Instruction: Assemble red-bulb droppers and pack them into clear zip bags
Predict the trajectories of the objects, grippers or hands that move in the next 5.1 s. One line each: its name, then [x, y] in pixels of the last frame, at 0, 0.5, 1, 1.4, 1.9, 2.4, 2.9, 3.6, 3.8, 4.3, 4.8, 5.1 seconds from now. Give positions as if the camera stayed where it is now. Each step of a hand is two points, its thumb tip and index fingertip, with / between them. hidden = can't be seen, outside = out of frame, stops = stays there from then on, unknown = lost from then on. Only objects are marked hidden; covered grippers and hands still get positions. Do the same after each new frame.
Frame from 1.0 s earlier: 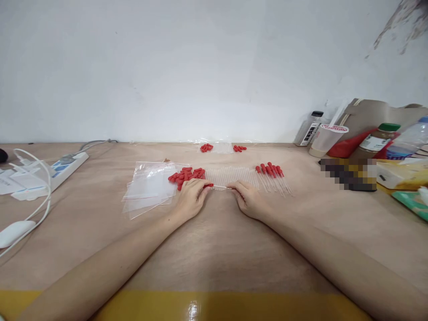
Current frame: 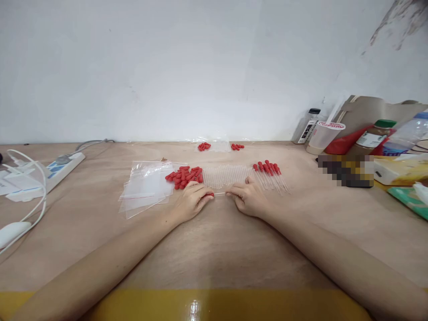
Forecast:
red rubber bulb: [210, 194] [210, 198] [226, 170] [259, 164] hidden hidden hidden hidden hidden hidden hidden hidden
clear dropper tube: [221, 193] [220, 197] [237, 176] [266, 173] hidden hidden hidden hidden hidden hidden hidden hidden
red rubber bulb: hidden hidden hidden hidden hidden hidden hidden [206, 187] [207, 190] [207, 199] [208, 197] [247, 157]
clear dropper tube: hidden hidden hidden hidden hidden hidden [227, 179] [219, 188] [219, 191] [220, 198] [219, 198] [256, 166]
left hand: [213, 196]/[214, 196] [215, 200]/[215, 200] [206, 190]/[207, 178] [201, 187]/[199, 181] [198, 184]/[193, 180] [195, 180]/[191, 179] [196, 179]/[196, 181] [212, 190]/[212, 187] [212, 193]/[214, 191] [216, 200]/[216, 200] [217, 199]/[217, 198] [203, 189]/[199, 179]
right hand: [230, 193]/[225, 195] [226, 196]/[224, 200] [242, 179]/[242, 185] [262, 171]/[262, 174] [258, 176]/[260, 182] [257, 174]/[259, 177] [235, 184]/[229, 179] [228, 194]/[220, 190] [228, 193]/[220, 192] [228, 197]/[222, 200] [223, 198]/[218, 203] [254, 170]/[254, 174]

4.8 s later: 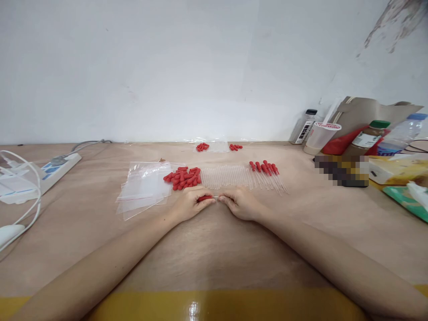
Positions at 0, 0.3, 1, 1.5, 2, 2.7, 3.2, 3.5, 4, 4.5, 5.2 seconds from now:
red rubber bulb: [206, 198] [245, 157] [258, 166] hidden hidden hidden hidden hidden hidden hidden hidden
clear dropper tube: [217, 198] [254, 166] hidden hidden hidden hidden hidden hidden hidden hidden hidden
red rubber bulb: hidden hidden hidden [186, 180] [206, 183] [206, 184] [207, 195] [206, 198] [207, 194] [258, 165] hidden
clear dropper tube: hidden hidden hidden hidden [234, 176] [218, 186] [220, 193] [220, 197] [218, 195] [264, 175] hidden
left hand: [215, 200]/[216, 199] [201, 190]/[197, 179] [192, 181]/[188, 180] [189, 180]/[187, 180] [204, 185]/[205, 182] [210, 188]/[211, 186] [213, 197]/[215, 197] [215, 201]/[216, 200] [213, 199]/[215, 191] [196, 184]/[192, 179] [194, 184]/[188, 185]
right hand: [221, 198]/[217, 203] [253, 170]/[252, 174] [256, 173]/[257, 177] [254, 175]/[256, 180] [237, 180]/[231, 175] [226, 191]/[218, 189] [229, 193]/[222, 194] [227, 196]/[221, 199] [224, 197]/[223, 199] [261, 171]/[262, 174] [248, 176]/[253, 182]

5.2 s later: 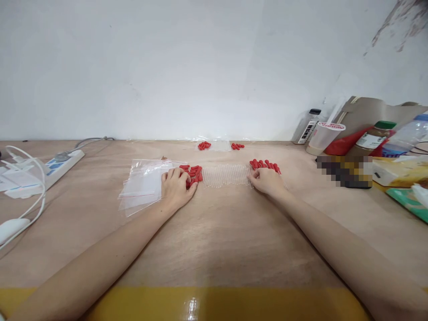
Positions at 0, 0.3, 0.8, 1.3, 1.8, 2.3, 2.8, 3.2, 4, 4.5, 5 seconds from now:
red rubber bulb: hidden [189, 181] [198, 182] [207, 184] [208, 188] [208, 195] [209, 198] [234, 161] [261, 164] hidden hidden
clear dropper tube: hidden hidden [246, 165] [222, 184] [221, 189] [221, 194] [221, 198] [244, 170] hidden hidden hidden
red rubber bulb: hidden hidden hidden hidden hidden hidden hidden hidden [199, 183] [204, 186] [208, 184]
left hand: [196, 182]/[189, 183] [196, 182]/[190, 183] [196, 180]/[194, 181] [206, 185]/[211, 186] [212, 190]/[213, 191] [215, 197]/[216, 197] [217, 201]/[217, 198] [204, 189]/[204, 181] [201, 186]/[202, 180] [206, 188]/[207, 186] [210, 187]/[212, 183]
right hand: [250, 176]/[254, 181] [253, 175]/[255, 179] [247, 170]/[248, 173] [233, 187]/[226, 187] [230, 190]/[224, 191] [229, 194]/[223, 196] [226, 197]/[222, 201] [246, 174]/[246, 177] [260, 170]/[261, 171] [253, 175]/[256, 178] [245, 174]/[242, 168]

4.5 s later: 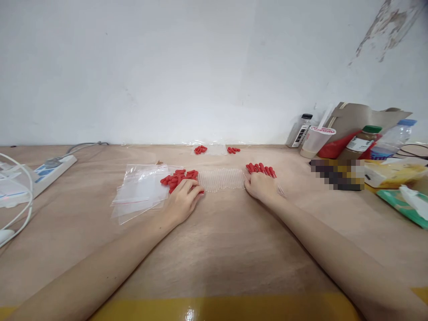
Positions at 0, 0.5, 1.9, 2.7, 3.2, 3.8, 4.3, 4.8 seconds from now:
red rubber bulb: [200, 191] [205, 189] [207, 200] [214, 189] [256, 167] hidden hidden hidden
clear dropper tube: hidden [240, 174] [218, 199] [227, 189] [262, 177] hidden hidden hidden
red rubber bulb: hidden hidden hidden hidden hidden [187, 185] [197, 182] [203, 193]
clear dropper tube: hidden hidden hidden hidden hidden hidden [244, 162] [215, 192]
left hand: [202, 193]/[204, 191] [206, 192]/[209, 188] [212, 203]/[212, 200] [210, 206]/[209, 189] [196, 188]/[194, 184] [192, 183]/[191, 184] [195, 186]/[197, 178] [207, 196]/[207, 196]
right hand: [249, 179]/[252, 182] [241, 178]/[238, 172] [224, 199]/[221, 203] [232, 187]/[231, 192] [259, 174]/[259, 176] [246, 175]/[251, 178] [246, 168]/[246, 172] [225, 197]/[218, 196]

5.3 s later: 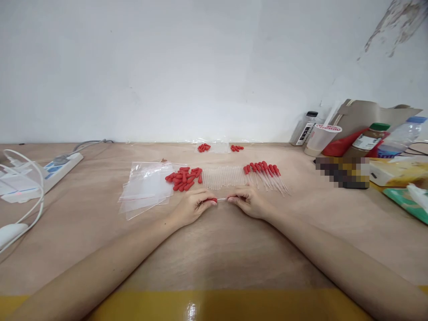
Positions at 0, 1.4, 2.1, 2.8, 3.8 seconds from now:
red rubber bulb: [213, 201] [256, 167] hidden hidden hidden
red rubber bulb: hidden hidden [193, 180] [212, 200] [213, 199]
left hand: [216, 201]/[218, 201] [199, 183]/[194, 180] [199, 180]/[195, 180] [216, 203]/[213, 201] [215, 199]/[218, 201]
right hand: [230, 199]/[226, 201] [256, 176]/[255, 175] [247, 172]/[248, 174] [247, 174]/[249, 174] [231, 199]/[226, 201]

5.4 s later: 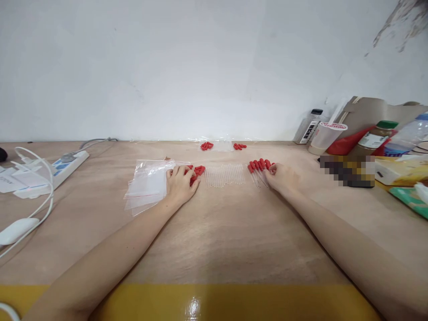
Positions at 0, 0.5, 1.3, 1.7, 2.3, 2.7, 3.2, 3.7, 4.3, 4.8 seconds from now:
red rubber bulb: hidden [192, 179] [219, 192] [213, 190] [217, 199] [215, 201] [217, 191] [255, 164] hidden hidden
clear dropper tube: hidden hidden [249, 168] [231, 189] [228, 197] [228, 200] [230, 191] [260, 174] hidden hidden
left hand: [199, 179]/[196, 177] [196, 177]/[193, 178] [215, 192]/[223, 190] [218, 193]/[216, 192] [221, 199]/[223, 200] [222, 202]/[223, 200] [218, 195]/[217, 186] [205, 187]/[198, 184] [198, 179]/[201, 175] [205, 184]/[204, 183]
right hand: [266, 171]/[270, 171] [251, 170]/[252, 171] [247, 168]/[247, 172] [239, 192]/[231, 190] [237, 196]/[229, 197] [235, 199]/[227, 201] [236, 190]/[233, 192] [257, 172]/[256, 172] [243, 172]/[245, 175] [243, 176]/[244, 174]

